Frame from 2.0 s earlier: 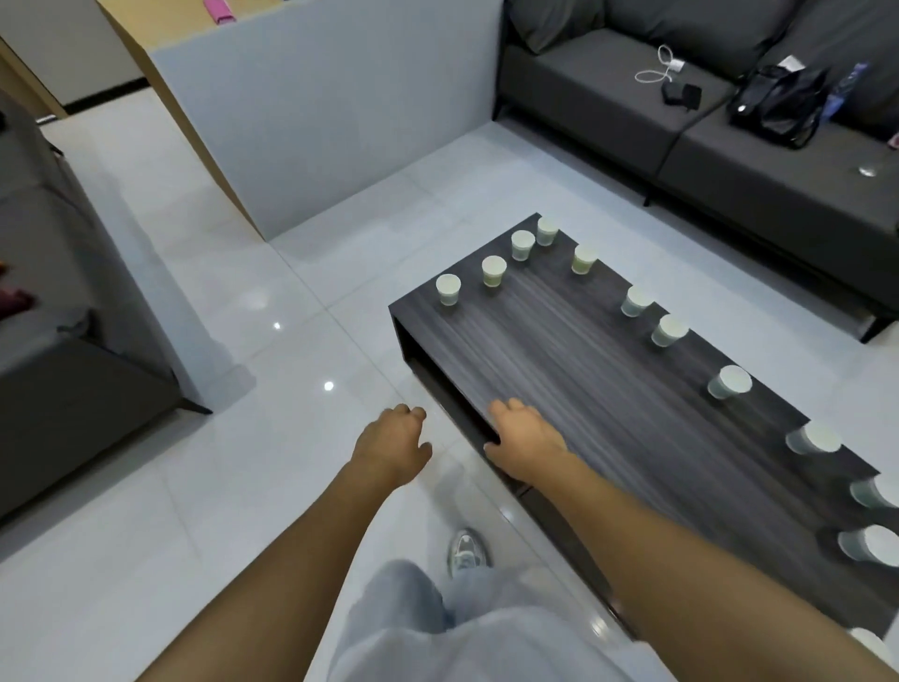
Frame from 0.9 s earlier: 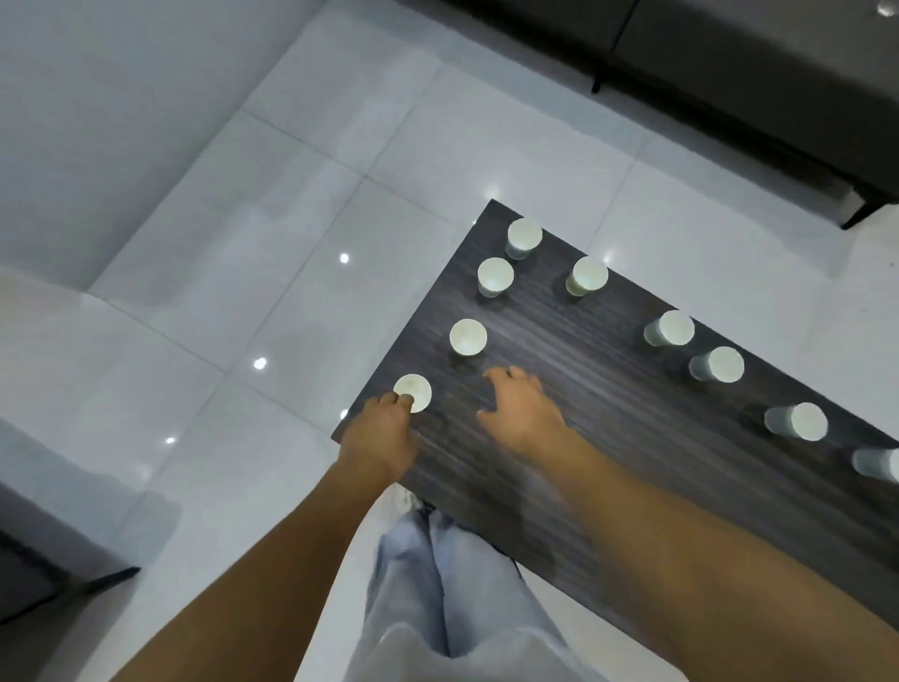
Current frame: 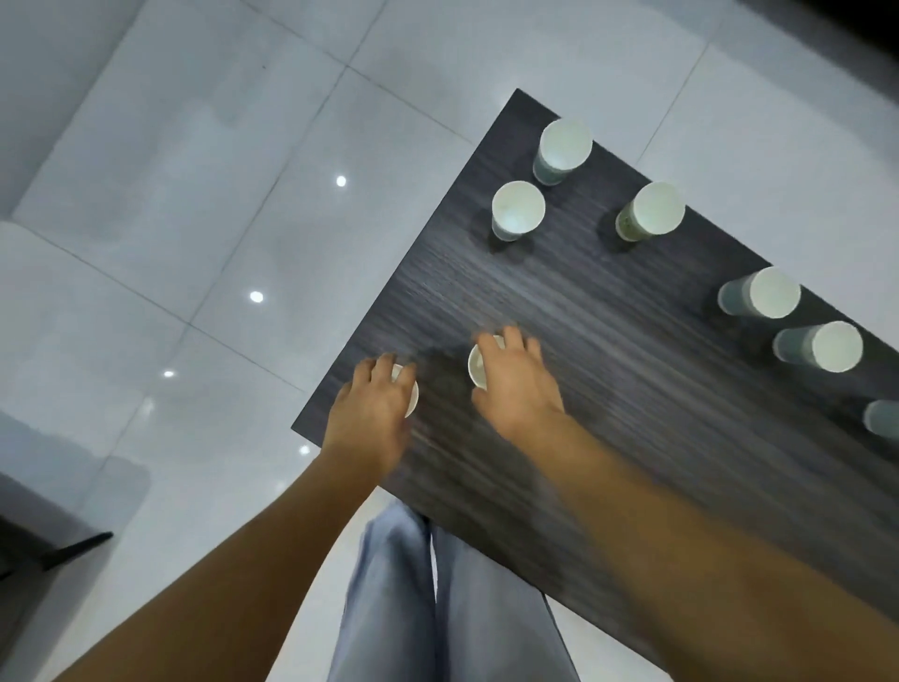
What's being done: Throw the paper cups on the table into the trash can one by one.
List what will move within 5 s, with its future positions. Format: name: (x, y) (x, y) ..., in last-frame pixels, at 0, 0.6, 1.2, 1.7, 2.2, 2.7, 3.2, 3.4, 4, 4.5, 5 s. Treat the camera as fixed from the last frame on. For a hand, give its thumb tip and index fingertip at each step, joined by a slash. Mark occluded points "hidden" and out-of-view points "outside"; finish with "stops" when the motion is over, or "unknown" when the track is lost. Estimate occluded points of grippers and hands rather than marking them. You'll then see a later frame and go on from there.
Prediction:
white and blue paper cup: (400, 391) (515, 587) outside outside outside outside outside outside outside outside outside
white and green paper cup: (486, 363) (638, 679) outside outside outside outside outside outside outside outside outside
left hand: (414, 415)/(413, 357) (494, 633)/(565, 547) outside outside outside outside outside outside outside outside outside
right hand: (481, 388)/(478, 336) outside/(671, 629) outside outside outside outside outside outside outside outside outside

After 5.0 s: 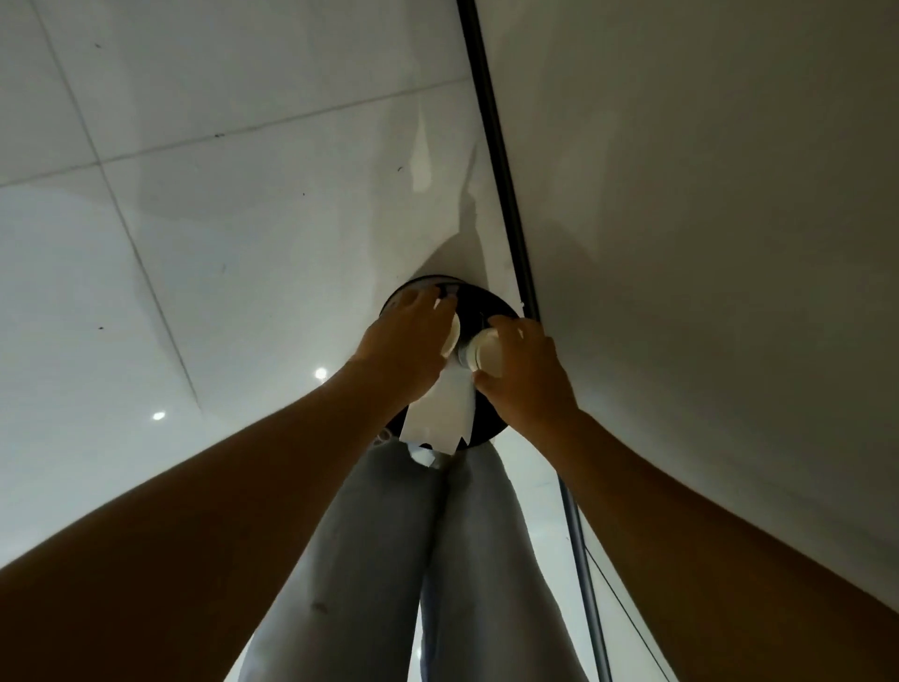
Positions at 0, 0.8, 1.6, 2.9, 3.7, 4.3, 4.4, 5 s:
left hand: (449, 355)/(452, 286) outside/(189, 559) unknown
right hand: (472, 368)/(490, 313) (341, 676)/(317, 518) unknown

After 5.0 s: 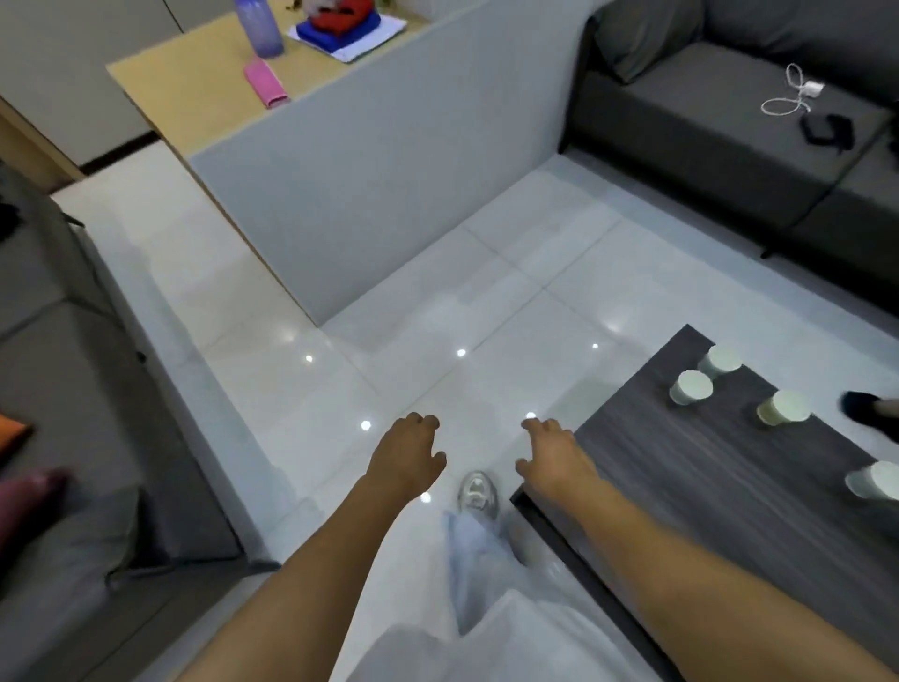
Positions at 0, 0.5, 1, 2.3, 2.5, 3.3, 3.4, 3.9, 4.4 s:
white and blue paper cup: (721, 361) (721, 361) (721, 361) (718, 363) (707, 365) (740, 513) (715, 572) outside hidden
white and blue paper cup: (690, 388) (690, 388) (690, 388) (690, 386) (679, 384) (628, 531) (575, 581) outside hidden
left hand: (443, 447)/(435, 416) (494, 283)/(495, 267) (578, 214)/(589, 207) (712, 358)/(747, 378) (699, 355)/(727, 376) (732, 487)/(770, 544) (702, 541)/(745, 610) outside unknown
right hand: (521, 457)/(525, 422) (554, 314)/(569, 296) (616, 267)/(642, 269) (692, 365)/(718, 396) (681, 367)/(704, 394) (641, 490)/(654, 562) (590, 540)/(602, 624) outside unknown

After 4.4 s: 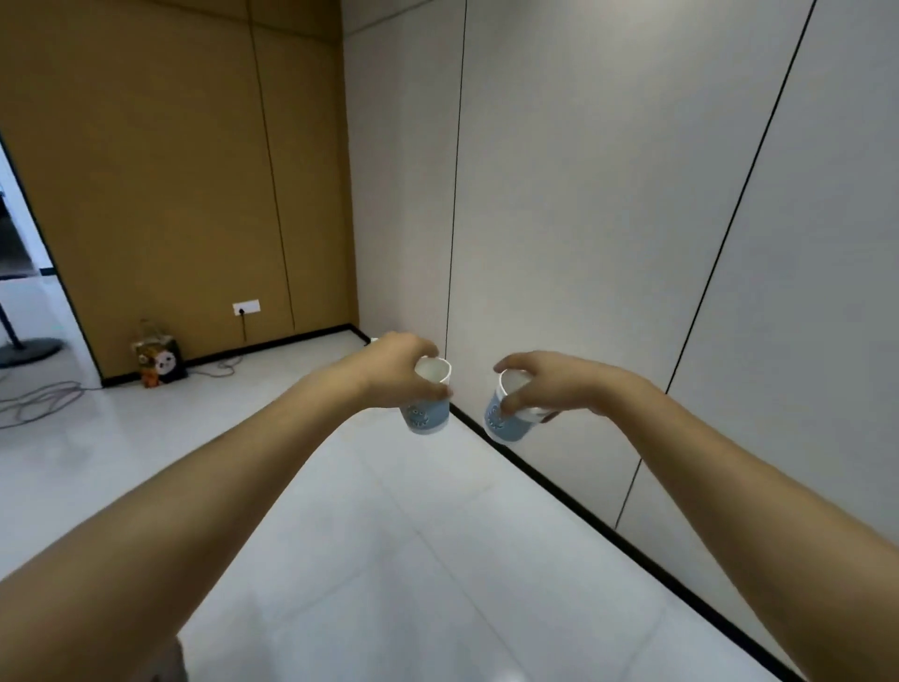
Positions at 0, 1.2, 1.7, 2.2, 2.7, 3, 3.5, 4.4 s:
white and blue paper cup: (427, 397) (393, 252) (381, 248) (370, 253) (370, 260) (367, 269) (370, 303) (376, 339)
white and blue paper cup: (511, 406) (418, 249) (403, 244) (389, 248) (384, 253) (380, 265) (380, 301) (383, 335)
left hand: (455, 385)/(437, 361) (401, 248)/(402, 243) (387, 245)/(385, 242) (374, 250)/(371, 248) (375, 257)/(372, 256) (370, 267)/(367, 266) (371, 300)/(368, 299) (377, 336)/(376, 334)
right hand: (498, 406)/(488, 368) (413, 248)/(409, 243) (398, 245)/(396, 242) (386, 249)/(384, 248) (381, 254)/(382, 255) (379, 268)/(379, 268) (378, 304)/(379, 304) (380, 340)/(381, 335)

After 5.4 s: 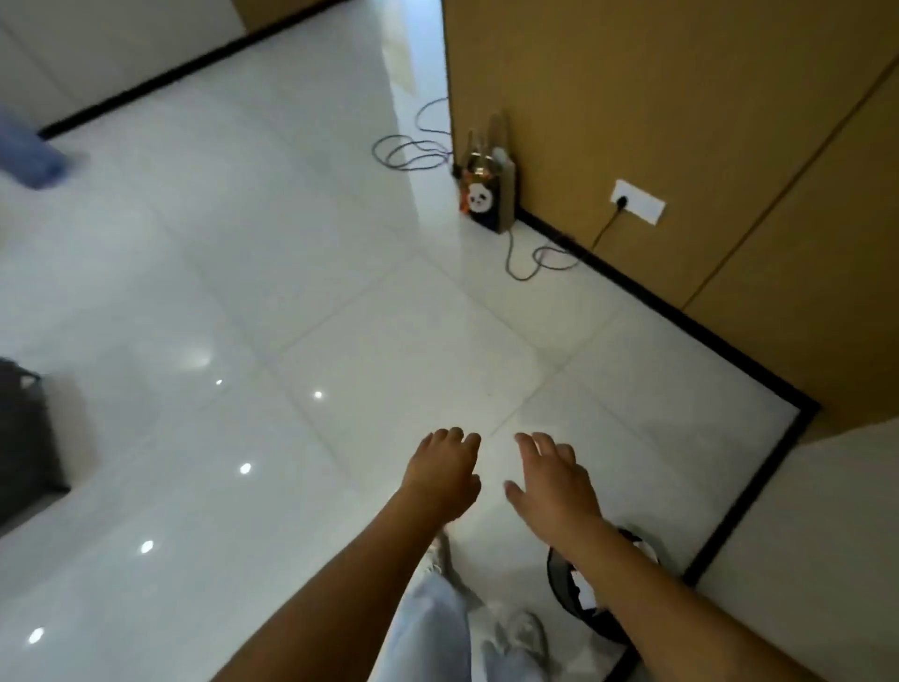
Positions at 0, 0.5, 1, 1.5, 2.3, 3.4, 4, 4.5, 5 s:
left hand: (477, 468)/(473, 436) outside outside outside outside outside outside outside outside
right hand: (502, 473)/(516, 426) outside outside outside outside outside outside outside outside

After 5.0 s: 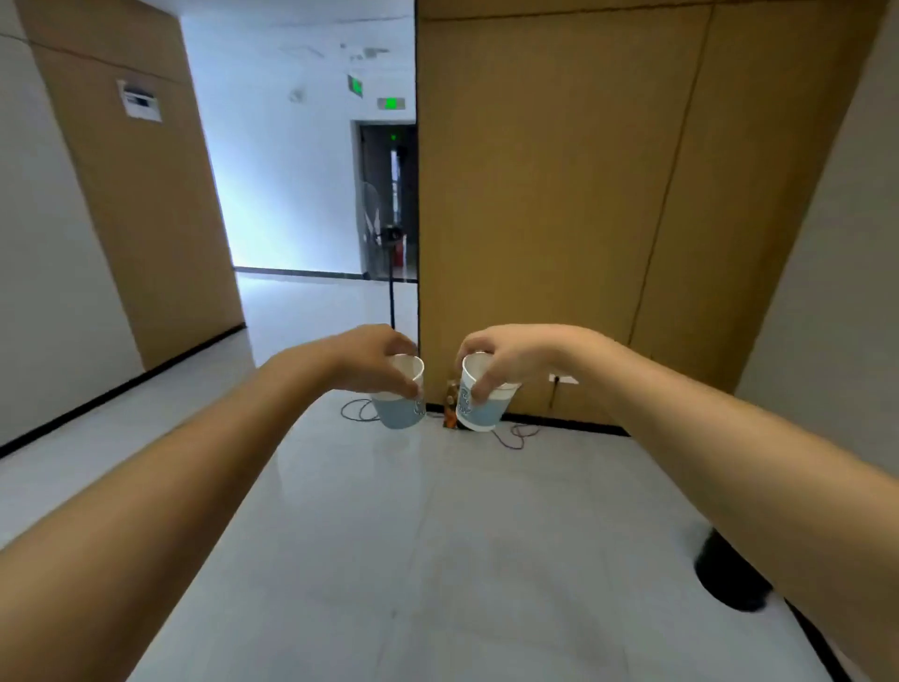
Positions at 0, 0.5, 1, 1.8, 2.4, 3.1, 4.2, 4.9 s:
white and blue paper cup: (399, 392) (771, 449) (811, 389) (856, 380) (791, 399) (763, 471) (758, 520) (758, 520)
white and blue paper cup: (483, 392) outside outside outside (841, 408) (796, 491) (780, 531) (780, 531)
left hand: (422, 388)/(420, 355) (815, 453)/(800, 417) (842, 389)/(838, 369) (877, 379)/(868, 369) (801, 397)/(792, 391) (770, 472)/(758, 463) (764, 511)/(753, 501) (751, 460)/(728, 454)
right hand: (469, 397)/(456, 368) (891, 483)/(865, 444) outside/(895, 391) outside (835, 408)/(834, 406) (791, 492)/(794, 488) (774, 517)/(778, 508) (768, 464)/(741, 451)

